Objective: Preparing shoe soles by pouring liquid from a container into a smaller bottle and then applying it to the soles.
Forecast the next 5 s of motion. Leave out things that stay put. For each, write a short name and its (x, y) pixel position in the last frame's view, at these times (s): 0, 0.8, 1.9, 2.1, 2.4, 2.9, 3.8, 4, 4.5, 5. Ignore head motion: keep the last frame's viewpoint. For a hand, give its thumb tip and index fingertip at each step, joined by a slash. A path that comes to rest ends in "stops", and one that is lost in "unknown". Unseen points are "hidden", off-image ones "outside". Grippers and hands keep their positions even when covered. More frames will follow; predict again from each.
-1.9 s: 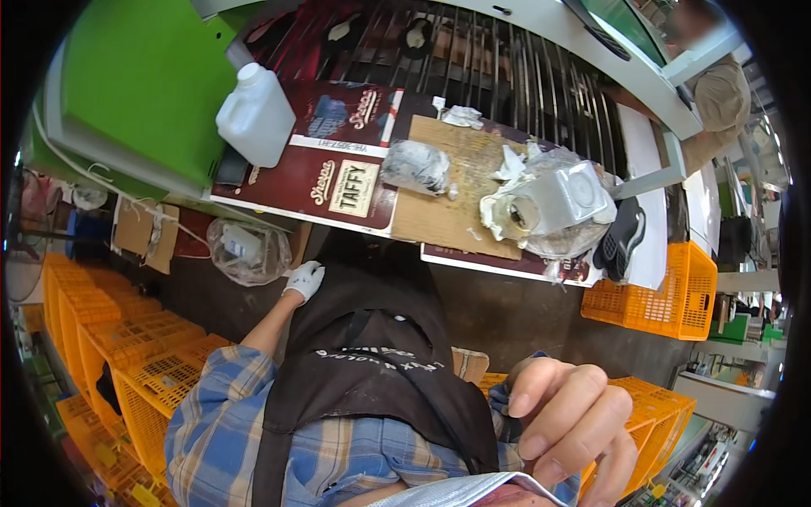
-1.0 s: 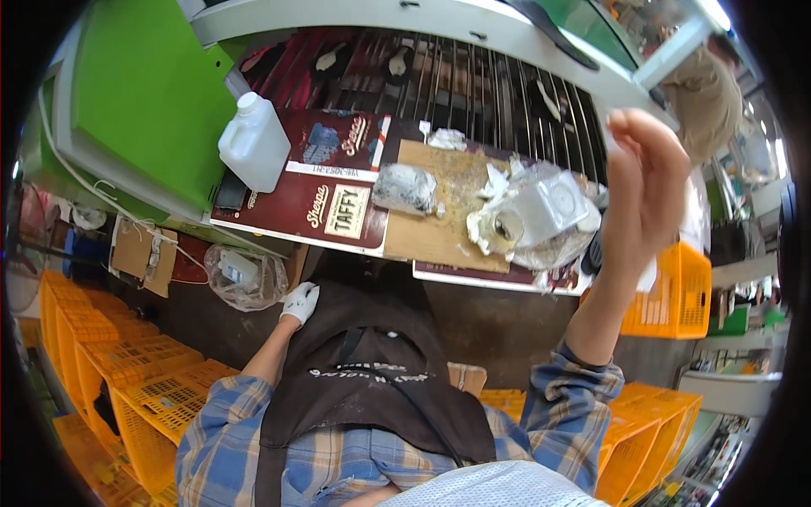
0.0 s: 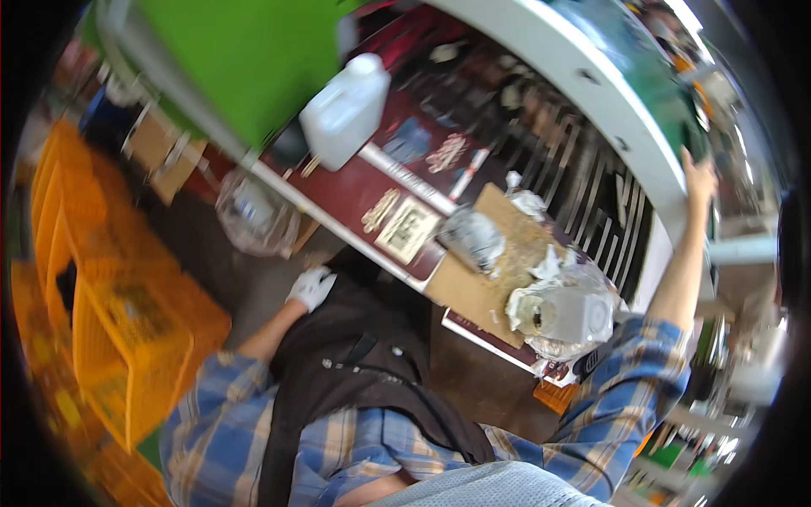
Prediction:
plain white plastic jug: (345, 112) (338, 106) (363, 132) (369, 134) (357, 122) (337, 120) (343, 112) (337, 112) (340, 110) (334, 110)
left hand: (333, 277)/(328, 275) (362, 122)/(299, 89) (365, 149)/(349, 95) (366, 111)/(362, 98) (334, 92)/(329, 86) (313, 86)/(309, 83) (318, 76)/(311, 72) (313, 74)/(305, 70) stops
right hand: (682, 149)/(708, 157) (651, 145)/(672, 139) (620, 151)/(636, 132) (495, 149)/(503, 128) (399, 353)/(408, 348) (435, 399)/(426, 395) (447, 392)/(440, 388) (440, 389)/(433, 385) (431, 392)/(425, 388) (392, 417)/(386, 414)

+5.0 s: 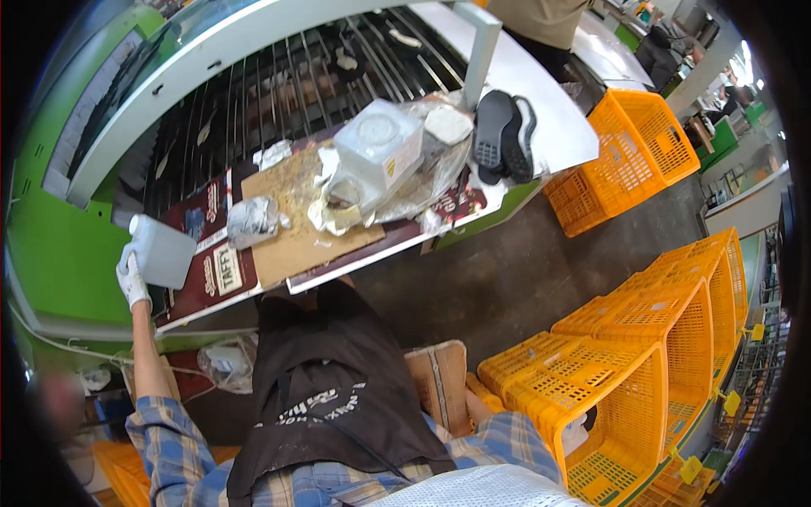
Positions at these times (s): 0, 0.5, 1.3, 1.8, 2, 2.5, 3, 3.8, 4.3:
plain white plastic jug: (161, 252) (160, 247) (158, 256) (162, 246) (155, 260) (271, 318) (459, 382) (441, 389) (447, 390)
red and black scissors: hidden hidden (560, 331) (665, 284) (707, 338) (570, 307) (545, 401) (519, 424) (514, 423)
left hand: (131, 251)/(130, 252) (131, 245)/(134, 242) (142, 255)/(139, 238) (138, 240)/(136, 228) (129, 252)/(124, 240) (228, 313)/(217, 288) (452, 393)/(464, 387) (457, 416)/(458, 411) (463, 421)/(465, 413)
right hand: (461, 393)/(455, 395) (488, 410)/(485, 413) (547, 347)/(562, 321) (652, 288)/(674, 273) (708, 324)/(720, 313) (568, 303)/(562, 278) (529, 405)/(540, 401) (501, 434)/(534, 435) (497, 430)/(532, 434)

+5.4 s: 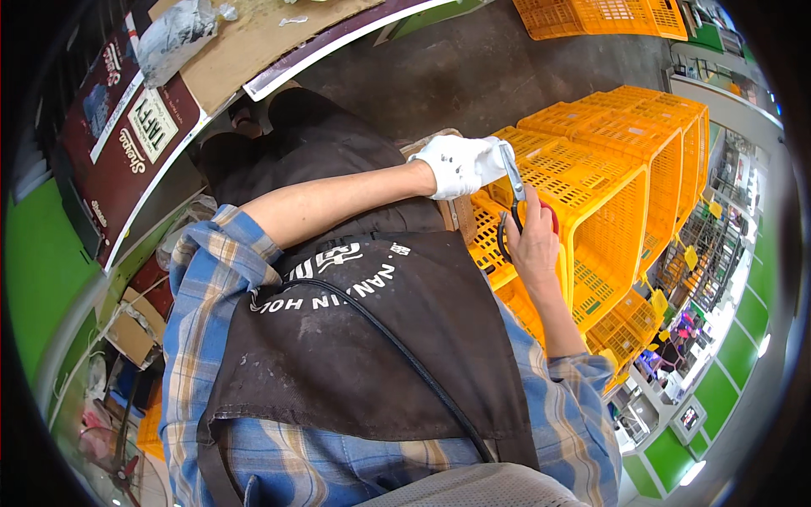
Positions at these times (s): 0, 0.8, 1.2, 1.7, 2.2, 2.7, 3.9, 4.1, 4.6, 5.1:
plain white plastic jug: (479, 160) (472, 158) (472, 141) (470, 144) (469, 130) (464, 122) (166, 232) (150, 268) (137, 290) (90, 274)
red and black scissors: (520, 200) (502, 169) (512, 152) (554, 162) (517, 165) (547, 185) (455, 187) (455, 187) hidden hidden
thin white plastic seal strip: hidden hidden (507, 139) (505, 147) (502, 156) (488, 142) (95, 272) (82, 317) (84, 347) (41, 336)
left hand: (488, 172)/(496, 156) (475, 179)/(491, 154) (475, 157)/(479, 124) (482, 155)/(470, 129) (490, 176)/(485, 141) (489, 158)/(473, 161) (108, 333)/(92, 303) (92, 360)/(91, 343) (99, 368)/(107, 365) (47, 345)/(48, 332)
right hand: (507, 218)/(530, 187) (499, 181)/(525, 141) (504, 147)/(509, 133) (544, 157)/(544, 146) (495, 189)/(519, 146) (545, 206)/(539, 186) (438, 175)/(436, 183) (437, 178)/(434, 187) (386, 158)/(388, 166) (420, 179)/(424, 185)

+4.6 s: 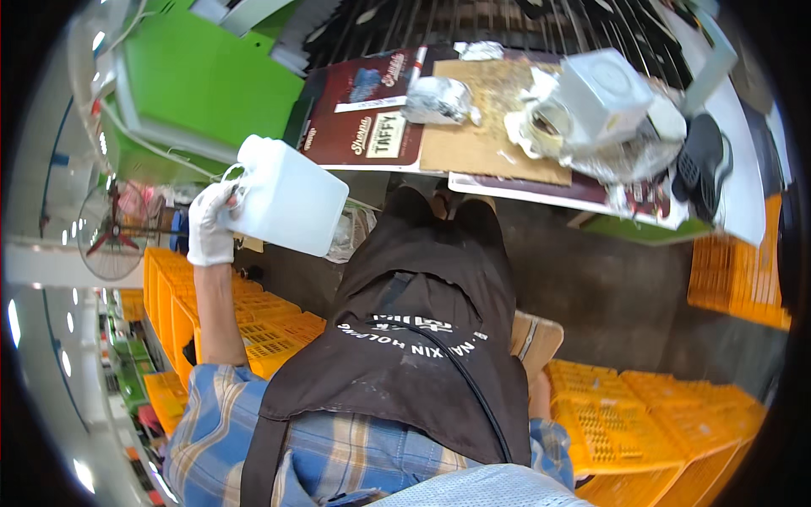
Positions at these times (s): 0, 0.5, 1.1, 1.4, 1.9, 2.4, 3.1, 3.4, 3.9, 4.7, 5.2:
plain white plastic jug: (286, 198) (273, 155) (323, 90) (333, 90) (316, 85) stops
white plastic jug with blue label: hidden (332, 225) (332, 225) (332, 225) (332, 225) (332, 225) (332, 225) (332, 225) (332, 225) (342, 217) (299, 226)
white screw cap: hidden hidden hidden hidden hidden hidden hidden hidden hidden (329, 204) (291, 209)
thin white plastic seal strip: (232, 170) (216, 127) hidden hidden hidden hidden hidden hidden hidden hidden hidden
left hand: (224, 187)/(229, 193) (214, 135)/(222, 134) (294, 70)/(297, 72) (303, 71)/(309, 74) (263, 81)/(273, 80) (317, 231)/(323, 235) (345, 263)/(340, 260) (343, 255)/(349, 256) (333, 258)/(329, 268) (334, 288)/(332, 298) (314, 227)/(292, 232)
right hand: (503, 312)/(499, 320) (510, 349)/(508, 356) (565, 376)/(563, 385) (548, 281)/(550, 292) (356, 160)/(358, 153) (436, 236)/(434, 227) (449, 243)/(450, 236) (374, 230)/(375, 226) (335, 217)/(339, 216) (337, 211)/(344, 203) (304, 224)/(315, 224)

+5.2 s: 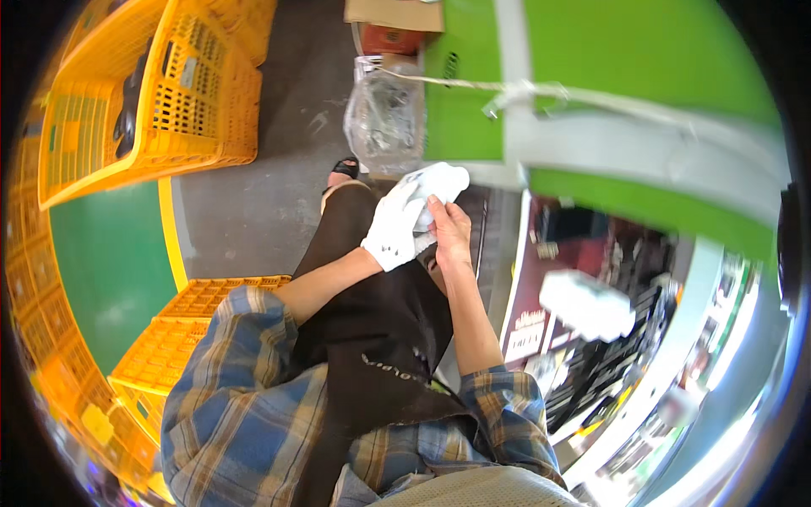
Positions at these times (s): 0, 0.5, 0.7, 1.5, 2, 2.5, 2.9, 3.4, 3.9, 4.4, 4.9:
plain white plastic jug: (587, 305) (587, 305) (587, 305) (587, 305) (587, 305) (587, 299) (579, 283) (578, 289) (580, 292) (580, 299) (573, 289)
white plastic jug with blue label: (431, 194) (483, 332) (487, 356) (503, 367) (516, 370) (516, 354) (590, 307) (602, 266) (598, 268) (606, 284) (606, 284)
white screw cap: (456, 179) (518, 324) (519, 356) (532, 326) (532, 330) stops
left hand: (433, 233)/(424, 198) (465, 347)/(474, 342) (469, 389)/(485, 393) (509, 367)/(520, 355) (497, 387)/(506, 380) (517, 359)/(525, 347) (608, 305)/(606, 277) (618, 261)/(619, 241) (611, 262)/(619, 239) (606, 290)/(630, 268) (590, 332)/(596, 308)
right hand: (432, 196)/(430, 206) (512, 349)/(528, 337) (511, 369)/(529, 364) (526, 332)/(545, 327) (534, 333)/(548, 327) (617, 331)/(627, 324) (612, 310)/(616, 303) (602, 317)/(610, 309) (606, 317)/(608, 312) (606, 320)/(610, 318) (619, 296)/(621, 299)

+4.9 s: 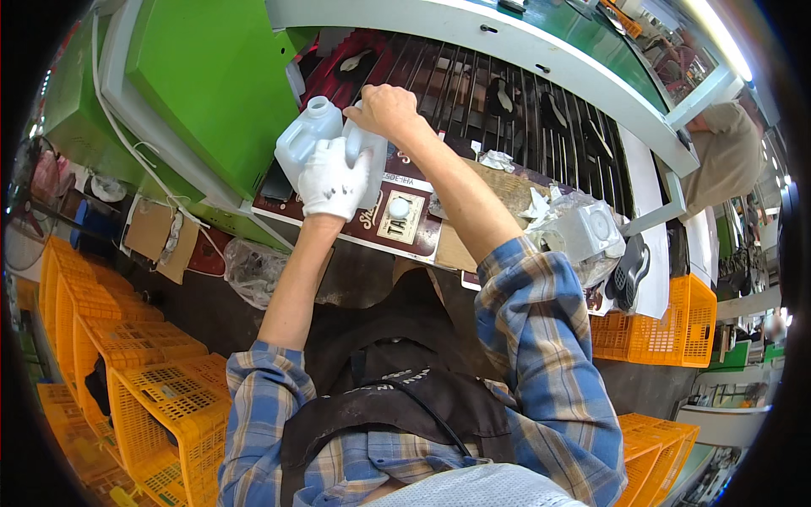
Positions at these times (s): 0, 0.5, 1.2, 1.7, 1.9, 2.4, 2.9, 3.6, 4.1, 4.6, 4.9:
plain white plastic jug: (364, 158) (369, 161) (370, 158) (363, 167) (375, 154) (378, 143) (385, 140) (381, 138) (385, 139) stops
right hand: (347, 112)/(369, 102) (350, 119)/(380, 106) (359, 129)/(368, 108) (379, 136)/(353, 123) (361, 128)/(390, 111) (373, 118)/(378, 106) (375, 130)/(366, 109) (359, 127)/(384, 109) (380, 123)/(374, 106) (361, 116)/(386, 106) (385, 120)/(376, 109)

